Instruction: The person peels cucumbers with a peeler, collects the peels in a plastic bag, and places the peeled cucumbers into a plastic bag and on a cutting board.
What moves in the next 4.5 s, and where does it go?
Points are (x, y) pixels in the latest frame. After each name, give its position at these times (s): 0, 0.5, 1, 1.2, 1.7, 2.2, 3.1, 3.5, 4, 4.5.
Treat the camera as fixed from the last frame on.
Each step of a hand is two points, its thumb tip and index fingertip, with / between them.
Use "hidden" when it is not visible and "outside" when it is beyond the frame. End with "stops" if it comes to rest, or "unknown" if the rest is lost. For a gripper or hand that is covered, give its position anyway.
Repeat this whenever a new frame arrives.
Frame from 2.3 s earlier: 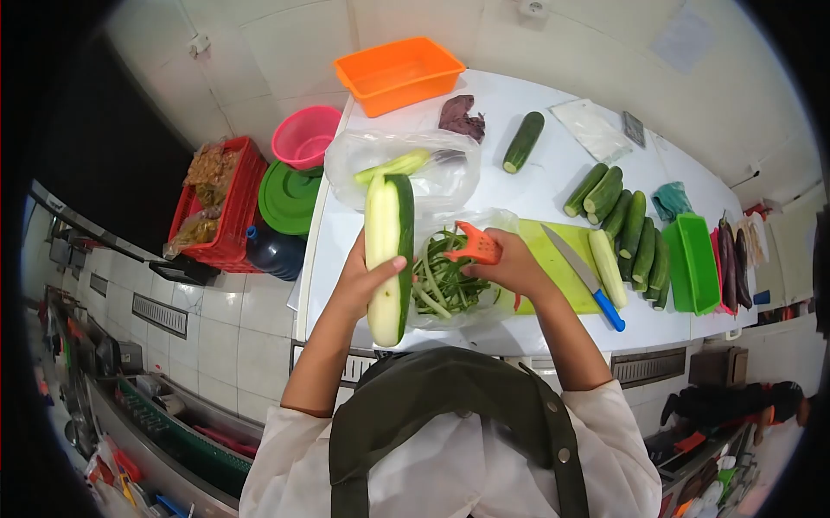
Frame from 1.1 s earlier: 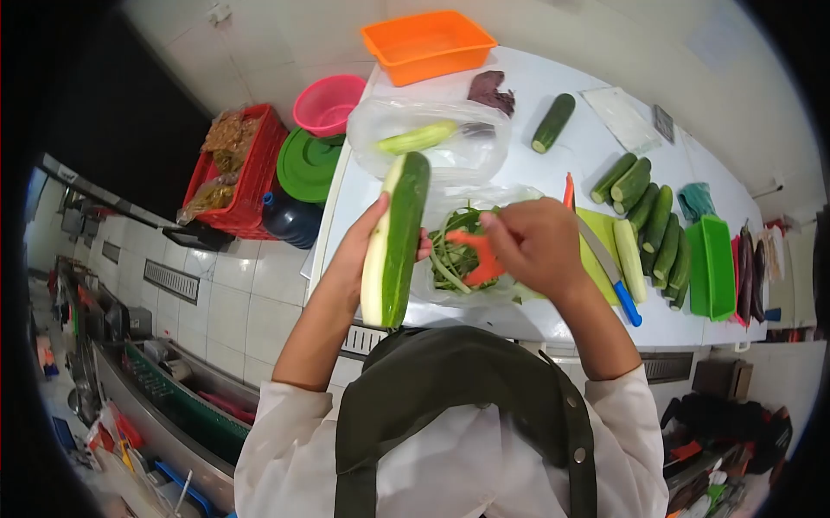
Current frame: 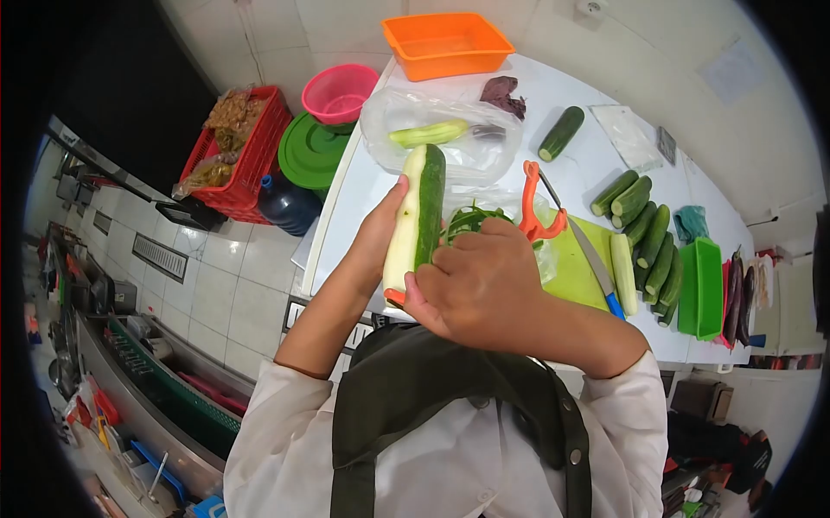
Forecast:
large cucumber: (415, 223) (398, 275) (419, 257) (454, 215) (404, 204) (398, 218) (415, 235) (426, 235) (422, 215) (427, 238)
orange double-headed peeler: (475, 256) (495, 200) (550, 181) (518, 205) (515, 247) (541, 313) (570, 263) (517, 260) (486, 258) (497, 193)
left hand: (405, 179)/(438, 194) (414, 224)/(434, 248) (413, 229)/(433, 222) (449, 201)/(451, 175) (374, 179)/(417, 187) (363, 195)/(409, 196) (390, 198)/(430, 209) (403, 194)/(437, 212) (402, 170)/(435, 186) (423, 189)/(442, 187)
right hand: (420, 281)/(451, 294) (457, 205)/(485, 217) (528, 159)/(531, 176) (489, 206)/(501, 168) (505, 258)/(514, 242) (526, 314)/(538, 308) (570, 227)/(565, 263) (484, 265)/(514, 280) (437, 279)/(466, 294) (456, 208)/(486, 219)

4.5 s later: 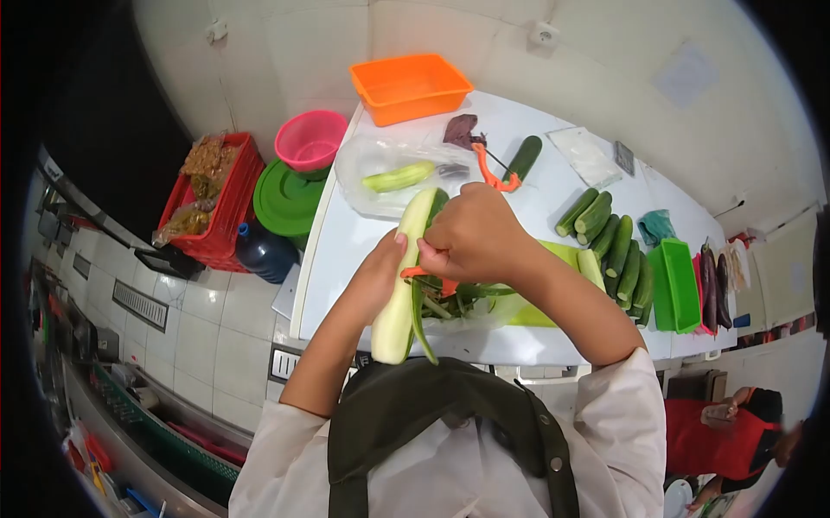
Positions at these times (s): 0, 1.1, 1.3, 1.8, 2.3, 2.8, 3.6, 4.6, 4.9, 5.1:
large cucumber: (407, 275) (412, 243) (406, 242) (411, 248) (403, 247) (399, 278) (408, 276) (395, 261) (402, 261) (399, 256)
orange double-headed peeler: (464, 229) (560, 216) (552, 225) (464, 274) (458, 274) (449, 238) (526, 209) (556, 220) (468, 284) (446, 284)
left hand: (401, 232)/(416, 228) (399, 219)/(425, 221) (394, 211)/(422, 214) (397, 217)/(414, 221) (392, 216)/(406, 216) (394, 247)/(407, 234) (402, 251)/(409, 243) (375, 229)/(410, 232) (381, 231)/(412, 237) (378, 227)/(405, 234)
right hand: (431, 245)/(457, 253) (522, 221)/(544, 225) (517, 228)/(541, 236) (421, 302)/(450, 308) (414, 300)/(441, 308) (414, 255)/(438, 260) (496, 205)/(511, 215) (538, 205)/(556, 228) (429, 294)/(461, 302) (405, 314)/(435, 318)

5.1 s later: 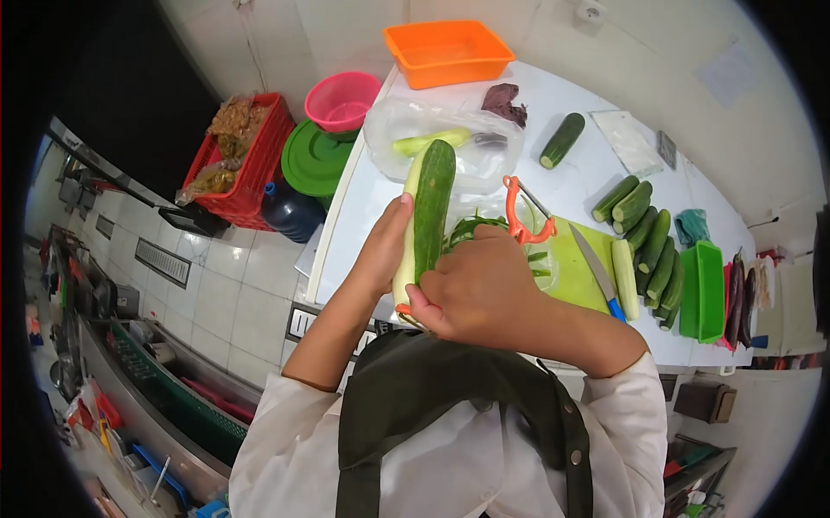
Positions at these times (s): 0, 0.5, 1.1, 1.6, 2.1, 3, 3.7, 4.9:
large cucumber: (424, 227) (423, 240) (413, 261) (425, 251) (443, 220) (425, 223) (422, 254) (428, 243)
orange double-headed peeler: (473, 265) (465, 233) (504, 160) (545, 177) (515, 213) (508, 267) (476, 233) (511, 268)
left hand: (403, 194)/(433, 204) (402, 205)/(425, 202) (406, 231)/(417, 217) (417, 226)/(425, 209) (425, 198)/(431, 180) (411, 190)/(426, 203) (415, 221)/(432, 222) (413, 208)/(445, 224)
right hand: (424, 295)/(457, 303) (421, 265)/(451, 274) (469, 164)/(486, 171) (523, 163)/(524, 176) (487, 228)/(502, 209) (460, 279)/(494, 293) (439, 243)/(469, 254) (477, 267)/(503, 283)

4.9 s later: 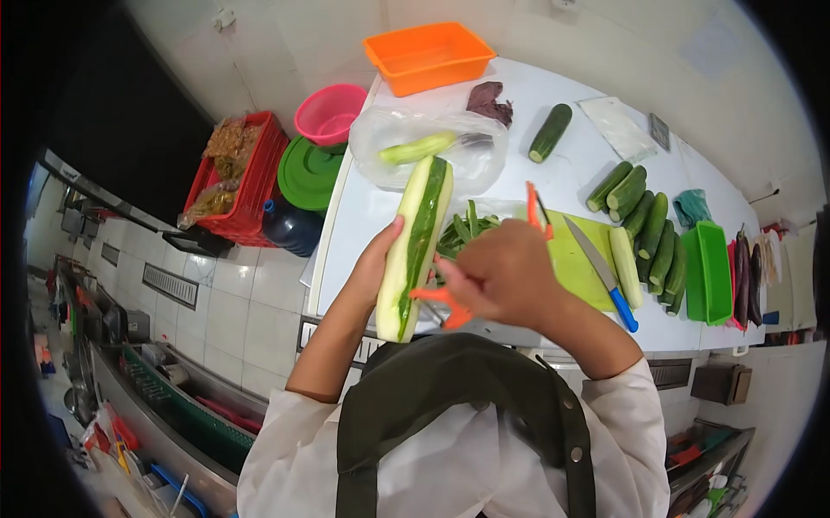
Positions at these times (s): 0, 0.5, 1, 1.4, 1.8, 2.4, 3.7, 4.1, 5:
large cucumber: (414, 249) (410, 244) (396, 273) (407, 272) (429, 237) (405, 266) (411, 273) (425, 270) (559, 240)
orange double-headed peeler: (490, 267) (451, 280) (480, 180) (544, 168) (496, 195) (522, 237) (548, 211) (526, 234) (668, 303)
left hand: (395, 216)/(430, 228) (395, 209)/(430, 217) (395, 240)/(413, 248) (400, 241)/(420, 245) (420, 217)/(430, 204) (400, 218)/(424, 240) (436, 284)/(418, 250) (435, 293)/(423, 248) (568, 218)/(564, 220)
right hand: (455, 268)/(484, 282) (410, 303)/(436, 309) (444, 185)/(471, 193) (512, 151)/(523, 165) (459, 217)/(478, 176) (498, 227)/(519, 241) (516, 204)/(536, 217) (502, 212)/(519, 233) (694, 297)/(668, 290)

